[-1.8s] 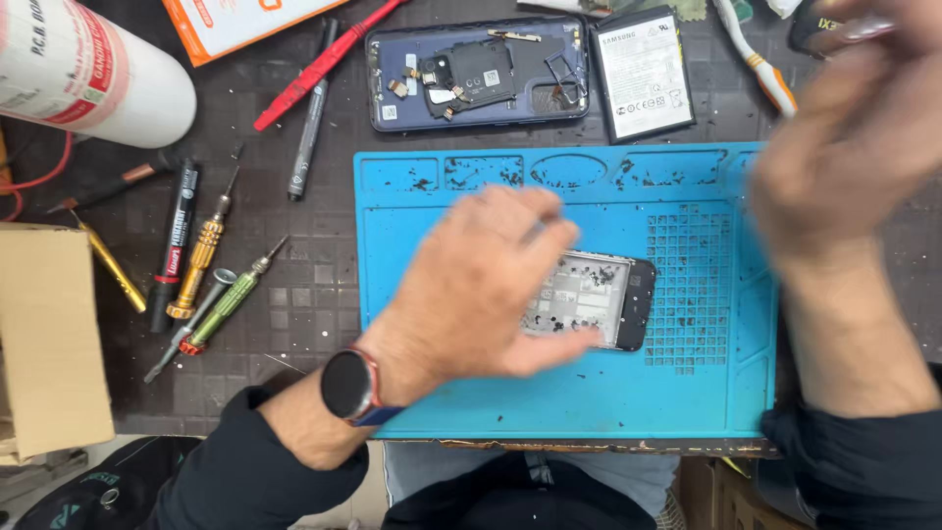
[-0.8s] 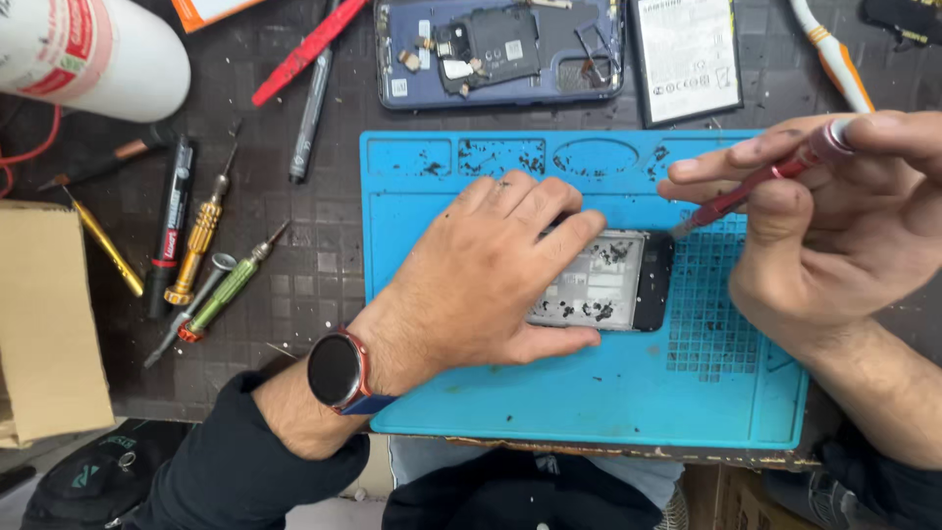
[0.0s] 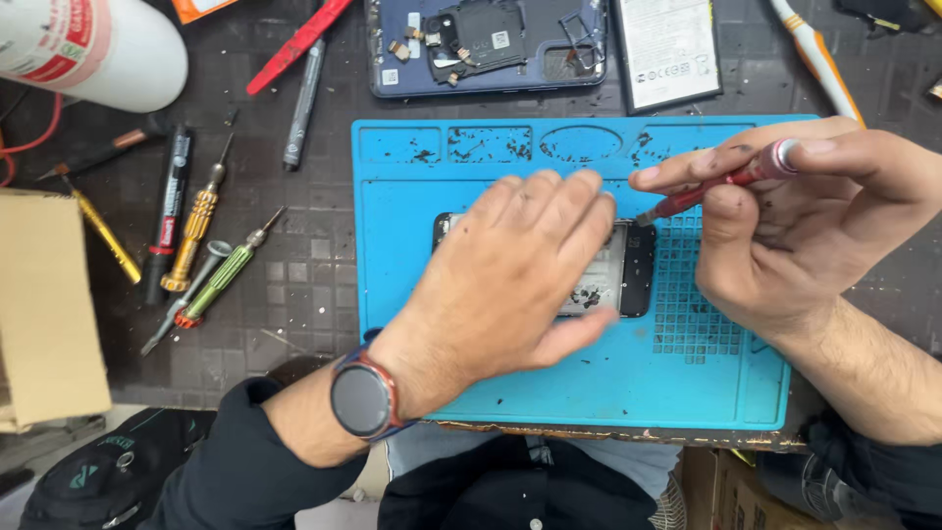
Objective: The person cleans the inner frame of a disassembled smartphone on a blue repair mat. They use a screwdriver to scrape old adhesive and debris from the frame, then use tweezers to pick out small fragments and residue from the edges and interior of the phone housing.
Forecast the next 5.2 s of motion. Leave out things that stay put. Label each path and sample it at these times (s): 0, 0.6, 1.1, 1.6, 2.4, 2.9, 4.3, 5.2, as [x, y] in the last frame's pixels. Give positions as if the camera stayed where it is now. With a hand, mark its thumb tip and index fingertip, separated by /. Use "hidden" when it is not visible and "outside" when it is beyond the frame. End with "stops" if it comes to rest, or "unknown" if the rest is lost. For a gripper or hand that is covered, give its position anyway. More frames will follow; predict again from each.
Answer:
red precision screwdriver: [717, 185] [733, 190] [723, 205] [727, 243] [718, 229] [724, 250] [718, 228] [719, 246]
smartphone inner frame: [545, 265] [552, 263] [551, 269] [554, 271] [561, 283] stops
left hand: [598, 311]/[594, 203] [580, 274]/[608, 195] [579, 275]/[609, 211] [593, 274]/[619, 215] [593, 288]/[611, 225] [596, 281]/[618, 221] [599, 275]/[619, 219] [587, 262]/[624, 221]
right hand: [719, 181]/[805, 144] [744, 189]/[830, 152] [730, 214]/[783, 174] [682, 258]/[756, 193] [722, 238]/[783, 212] [718, 269]/[797, 244] [724, 235]/[785, 209] [706, 264]/[763, 234]

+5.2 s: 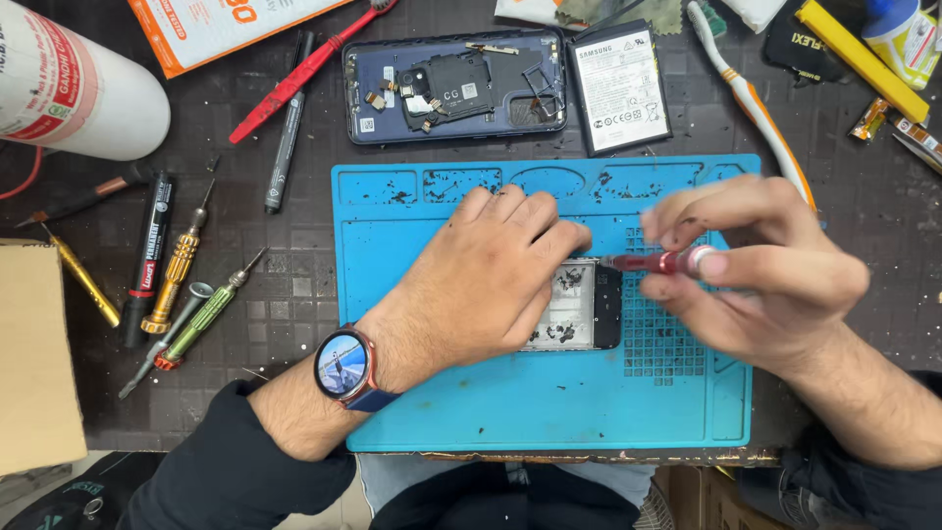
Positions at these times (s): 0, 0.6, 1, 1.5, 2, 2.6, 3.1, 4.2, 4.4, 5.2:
red precision screwdriver: [658, 262] [663, 251] [661, 252] [653, 263] [678, 256] [715, 257] [667, 288] [655, 311] [662, 318] [672, 287]
left hand: [544, 280]/[577, 241] [545, 278]/[581, 240] [542, 278]/[580, 240] [543, 278]/[578, 242] [559, 283]/[574, 243] [552, 243]/[540, 230] [483, 175]/[471, 172] [579, 350]/[569, 278] [568, 367]/[568, 276] [568, 356]/[563, 275]
right hand: [649, 279]/[692, 250] [671, 264]/[713, 241] [667, 274]/[719, 240] [655, 267]/[696, 236] [696, 249]/[752, 224] [725, 253]/[801, 208] [669, 285]/[711, 248] [648, 330]/[678, 319] [659, 315]/[690, 313] [671, 292]/[686, 280]

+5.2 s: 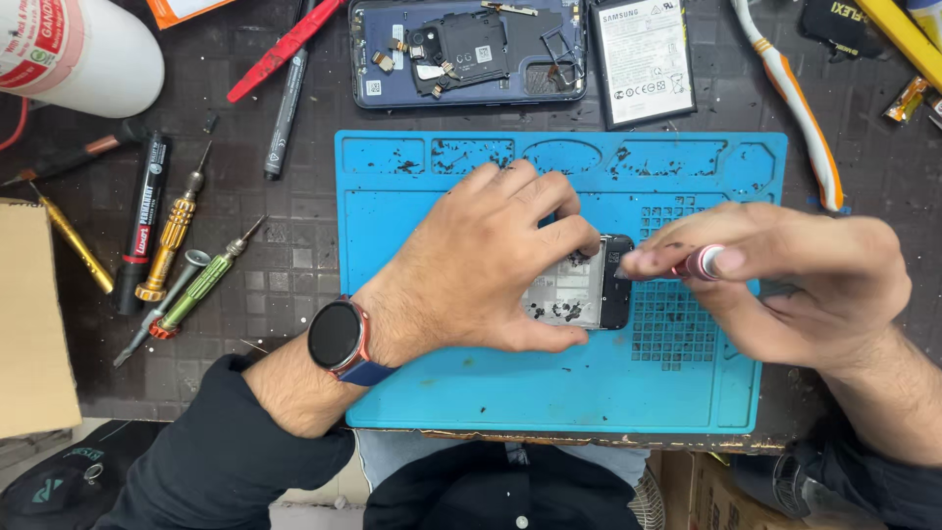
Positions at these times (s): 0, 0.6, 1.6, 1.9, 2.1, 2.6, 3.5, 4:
red precision screwdriver: [689, 265] [680, 288] [678, 256] [696, 257] [708, 252] [674, 288] [662, 317] [659, 322]
left hand: [574, 334]/[574, 251] [574, 336]/[575, 250] [571, 338]/[575, 246] [585, 284]/[574, 246] [580, 266]/[569, 250] [510, 162]/[509, 150] [506, 166]/[498, 158] [513, 183]/[505, 174]
right hand: [686, 271]/[705, 258] [666, 301]/[704, 285] [687, 253]/[737, 213] [698, 244]/[765, 213] [709, 247]/[761, 215] [675, 293]/[719, 251] [644, 333]/[686, 325] [648, 328]/[692, 332]

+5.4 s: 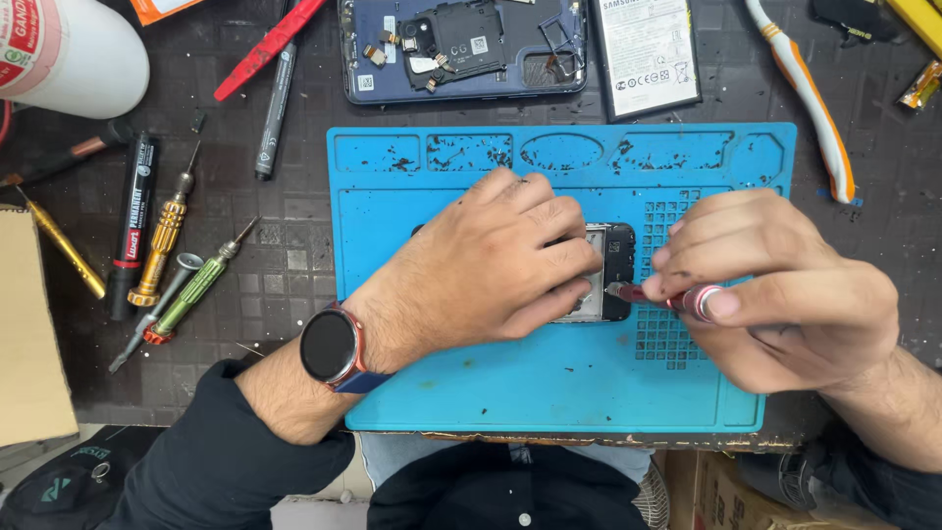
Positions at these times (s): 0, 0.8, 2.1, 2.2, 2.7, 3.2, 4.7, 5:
red precision screwdriver: [668, 297] [662, 308] [660, 318] [672, 307] [676, 281] [680, 289] [730, 238] [726, 231]
left hand: [581, 289]/[579, 257] [578, 287]/[580, 256] [580, 286]/[581, 258] [577, 286]/[581, 258] [575, 288]/[581, 261] [580, 302]/[580, 261] [510, 166]/[507, 153] [503, 158]/[497, 141]
right hand: [663, 302]/[699, 298] [664, 302]/[709, 305] [659, 331]/[688, 324] [662, 319]/[686, 313] [673, 292]/[691, 270] [694, 287]/[732, 263] [742, 233]/[814, 209] [737, 229]/[817, 195]

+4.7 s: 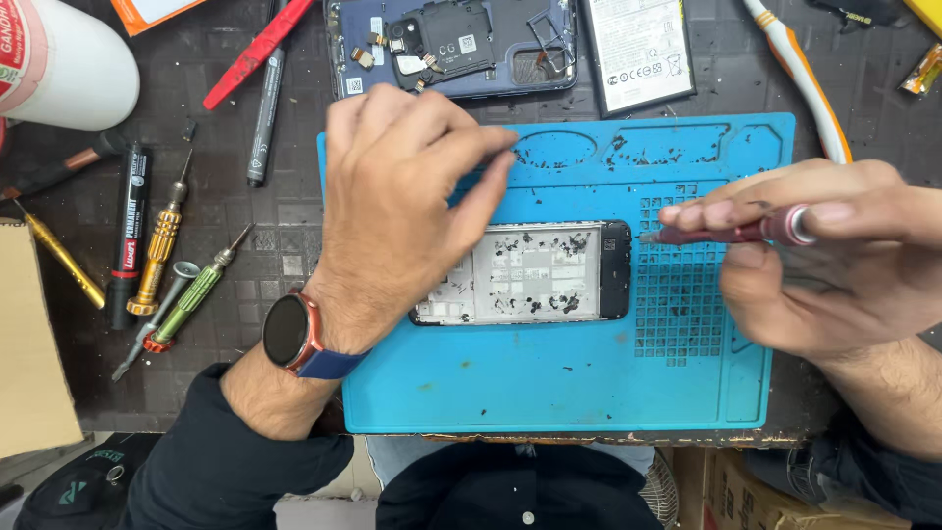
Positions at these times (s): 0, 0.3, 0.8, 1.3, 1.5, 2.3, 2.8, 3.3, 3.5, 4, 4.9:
red precision screwdriver: [729, 231] [725, 224] [733, 256] [524, 470] [510, 467] [516, 470] [740, 390] [754, 246] [728, 268] [688, 290] [647, 356]
left hand: [504, 163]/[500, 150] [497, 155]/[490, 138] [561, 228]/[554, 209] [580, 230]/[578, 211] [574, 234]/[579, 212] [583, 231]/[587, 212] [578, 230]/[585, 208] [571, 235]/[578, 220] [562, 232]/[576, 215] [561, 233]/[595, 209] [558, 234]/[598, 208]
right hand: [742, 226]/[813, 200] [737, 222]/[817, 186] [729, 264]/[778, 186] [553, 472]/[438, 360] [535, 475]/[428, 378] [541, 482]/[442, 368] [698, 392]/[715, 349] [737, 250]/[767, 209] [723, 265]/[759, 223] [689, 287]/[726, 259] [649, 376]/[659, 380]

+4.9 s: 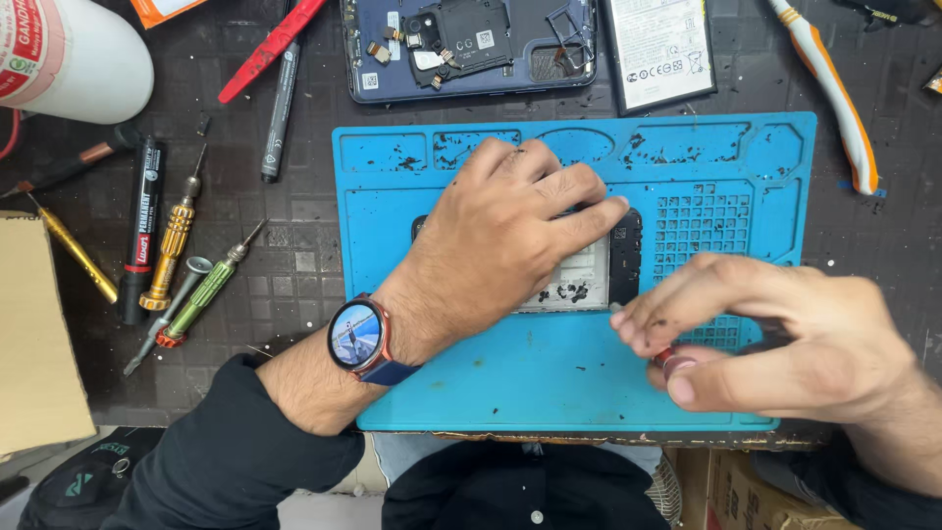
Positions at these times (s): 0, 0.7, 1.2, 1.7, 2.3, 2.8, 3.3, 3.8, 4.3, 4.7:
red precision screwdriver: [664, 356] [670, 345] [662, 346] [672, 348] [693, 336] [716, 221] [671, 231] [674, 226] [697, 199] [695, 192]
left hand: [573, 233]/[614, 207] [571, 229]/[615, 207] [570, 234]/[613, 208] [579, 230]/[617, 206] [574, 231]/[613, 207] [591, 228]/[605, 206] stops
right hand: [666, 377]/[676, 382] [666, 358]/[691, 359] [663, 364]/[695, 367] [666, 352]/[689, 348] [698, 330]/[706, 290] [678, 294]/[682, 188] [628, 321]/[634, 198] [634, 312]/[648, 212] [638, 221]/[647, 213] [638, 225]/[626, 224]

